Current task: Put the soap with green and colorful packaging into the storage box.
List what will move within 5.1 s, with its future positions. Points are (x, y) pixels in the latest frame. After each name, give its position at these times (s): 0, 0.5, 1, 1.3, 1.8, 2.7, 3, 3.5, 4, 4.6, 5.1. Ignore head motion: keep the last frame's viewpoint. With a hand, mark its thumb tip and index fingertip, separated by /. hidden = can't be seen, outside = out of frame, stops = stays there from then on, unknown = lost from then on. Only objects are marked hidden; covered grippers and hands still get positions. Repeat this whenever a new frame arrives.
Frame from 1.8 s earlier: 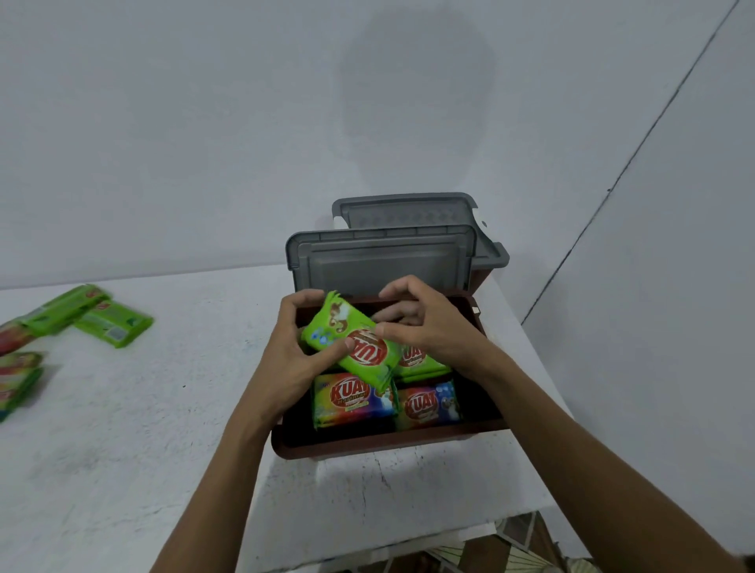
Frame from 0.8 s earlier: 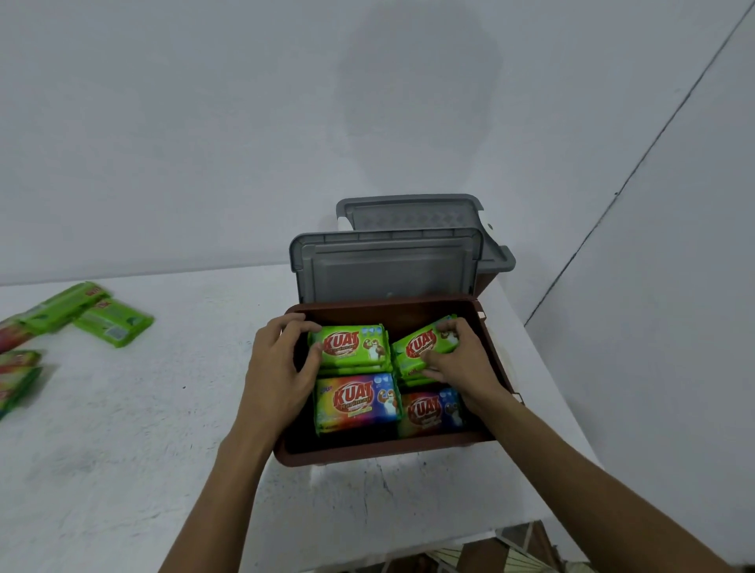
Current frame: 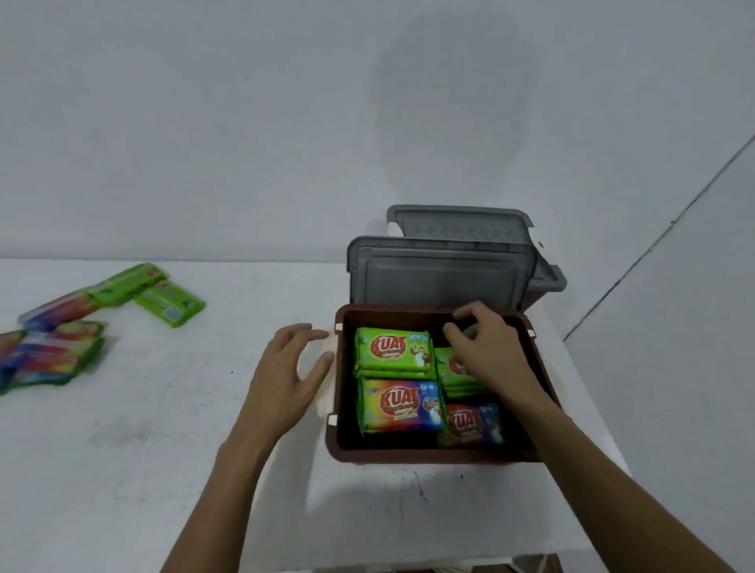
green soap pack: (170, 302) (170, 302) (146, 300) (151, 310) (194, 293) (448, 314) (473, 332) (464, 351) (458, 356) stops
rainbow soap pack: (55, 357) (55, 357) (68, 349) (74, 355) (109, 329) (342, 318) (348, 325) (360, 332) (362, 334) (406, 336) (487, 376)
left hand: (328, 353)/(327, 336) (126, 346)/(125, 331) (87, 355)/(46, 336) (89, 359)/(33, 336) (56, 322)/(90, 313) (326, 319)/(322, 295) (337, 328)/(330, 302) (353, 334)/(350, 306) (358, 336)/(353, 306) (395, 343)/(394, 304) (375, 353)/(369, 321)
right hand: (446, 323)/(452, 316) (208, 291)/(218, 278) (146, 321)/(156, 302) (152, 332)/(163, 310) (199, 284)/(199, 293) (476, 295)/(464, 290) (503, 314)/(489, 312) (479, 347)/(469, 328) (476, 357)/(473, 332) (428, 335)/(422, 307) (504, 364)/(493, 342)

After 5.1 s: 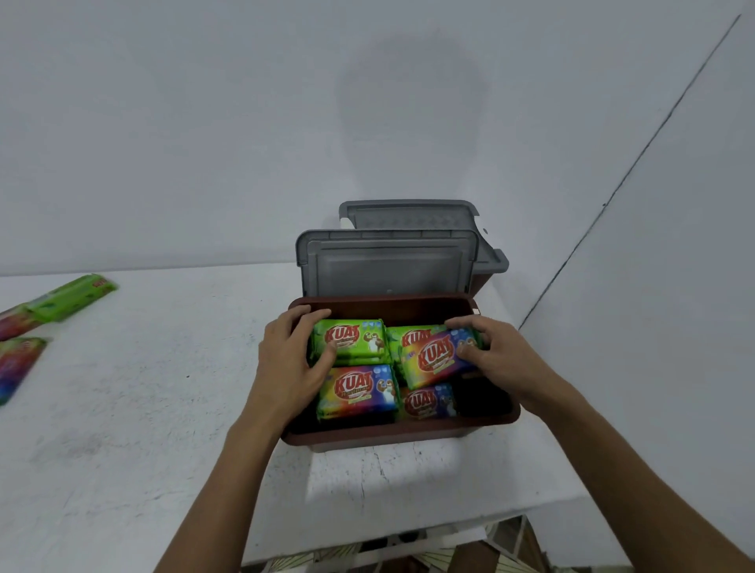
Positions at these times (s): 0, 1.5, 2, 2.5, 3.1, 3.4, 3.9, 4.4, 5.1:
rainbow soap pack: (438, 356) hidden hidden hidden hidden hidden (427, 397) (427, 397) hidden
rainbow soap pack: outside outside outside outside outside outside (185, 319) (313, 301) (322, 312)
rainbow soap pack: (14, 366) (14, 366) outside (16, 379) (41, 335) (91, 318) (268, 298) (431, 344) (429, 393)
left hand: (333, 343)/(327, 313) (86, 379)/(97, 359) outside outside outside outside (159, 331)/(155, 306) (331, 324)/(304, 281) (341, 325)/(316, 295)
right hand: (455, 344)/(445, 324) (176, 308)/(184, 298) outside outside (30, 330)/(7, 322) (88, 301)/(78, 284) (283, 285)/(269, 267) (443, 336)/(434, 312) (440, 393)/(434, 368)

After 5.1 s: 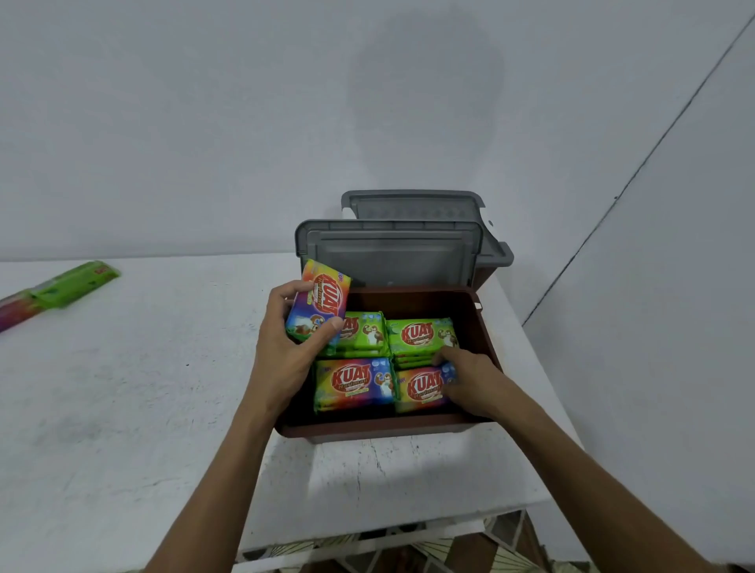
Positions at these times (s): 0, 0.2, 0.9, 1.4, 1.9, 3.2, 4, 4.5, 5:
rainbow soap pack: (319, 302) (322, 303) (359, 300) (433, 361) (427, 380) hidden hidden hidden (427, 381)
rainbow soap pack: (14, 311) (14, 311) (14, 311) (14, 311) (14, 311) (14, 311) (24, 322) (2, 337) (89, 300)
green soap pack: (74, 284) (74, 284) (74, 284) (74, 284) (74, 284) (56, 282) (96, 294) (116, 297) (199, 280)
left hand: (336, 316)/(311, 285) (314, 303)/(312, 288) (350, 305)/(330, 266) (321, 335)/(320, 310) (320, 340)/(316, 317) outside (24, 330)/outside (14, 334)/outside (88, 312)/(36, 286)
right hand: (437, 387)/(432, 361) (441, 366)/(437, 348) (387, 305)/(389, 276) (448, 352)/(443, 326) (441, 379)/(439, 350) (40, 290)/(38, 265) (90, 303)/(61, 291) (106, 295)/(93, 281) (217, 275)/(193, 262)

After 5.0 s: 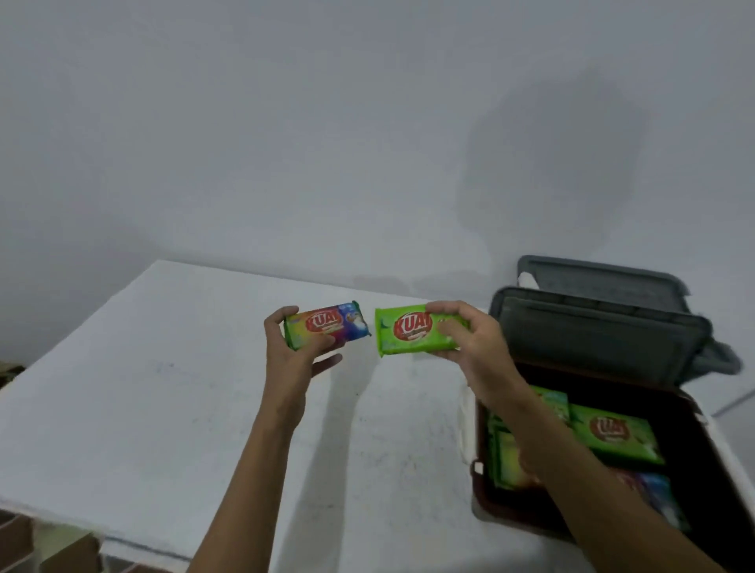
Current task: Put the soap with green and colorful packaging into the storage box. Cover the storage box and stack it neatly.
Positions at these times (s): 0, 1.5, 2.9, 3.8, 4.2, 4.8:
rainbow soap pack: (326, 326) (571, 400) (665, 505) (678, 519) stops
green soap pack: (419, 328) (635, 433) stops
gray plastic box lid: (597, 340) (597, 340) (597, 340) (569, 336) (575, 335) (577, 306)
left hand: (332, 339)/(301, 309) (555, 400)/(548, 363) (569, 427)/(547, 380) (533, 322)/(491, 300) (548, 315)/(502, 301) (550, 263)/(506, 249)
right hand: (437, 328)/(425, 314) (632, 411)/(619, 379) (683, 499)/(661, 460) (708, 339)/(738, 322) (730, 325)/(731, 325) outside

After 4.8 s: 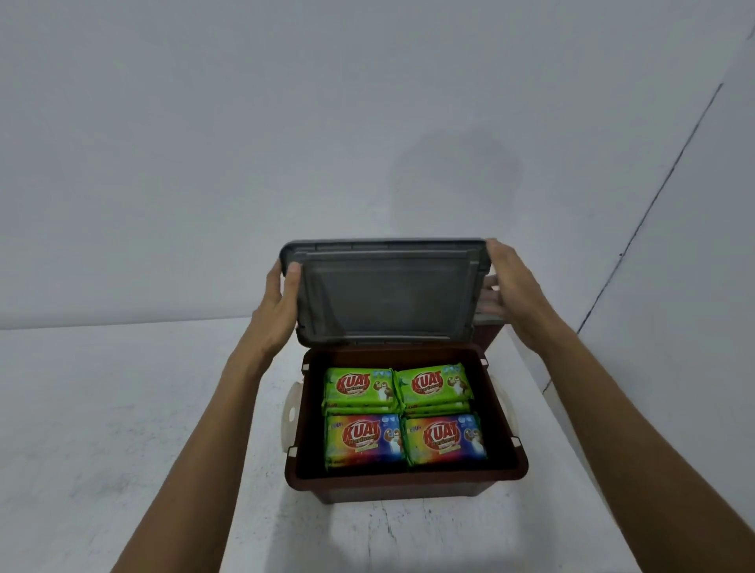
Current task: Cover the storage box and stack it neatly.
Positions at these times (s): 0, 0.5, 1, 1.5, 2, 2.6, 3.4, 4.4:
gray plastic box lid: (387, 292) (406, 311) (406, 384) (402, 407) (402, 406) (402, 407) (461, 392) (461, 382)
brown plastic storage box: (403, 421) (403, 421) (403, 421) (403, 421) (403, 421) (405, 491) (466, 469) (467, 456)
left hand: (294, 257)/(288, 253) (273, 265)/(292, 279) (304, 388)/(321, 352) (305, 410)/(292, 371) (311, 406)/(295, 379) (337, 405)/(306, 376) (419, 392)/(369, 357) (394, 395)/(374, 360)
right hand: (491, 239)/(473, 251) (494, 266)/(484, 281) (494, 363)/(488, 334) (489, 395)/(483, 370) (492, 391)/(496, 384) (475, 396)/(483, 372) (527, 384)/(540, 352) (529, 381)/(537, 362)

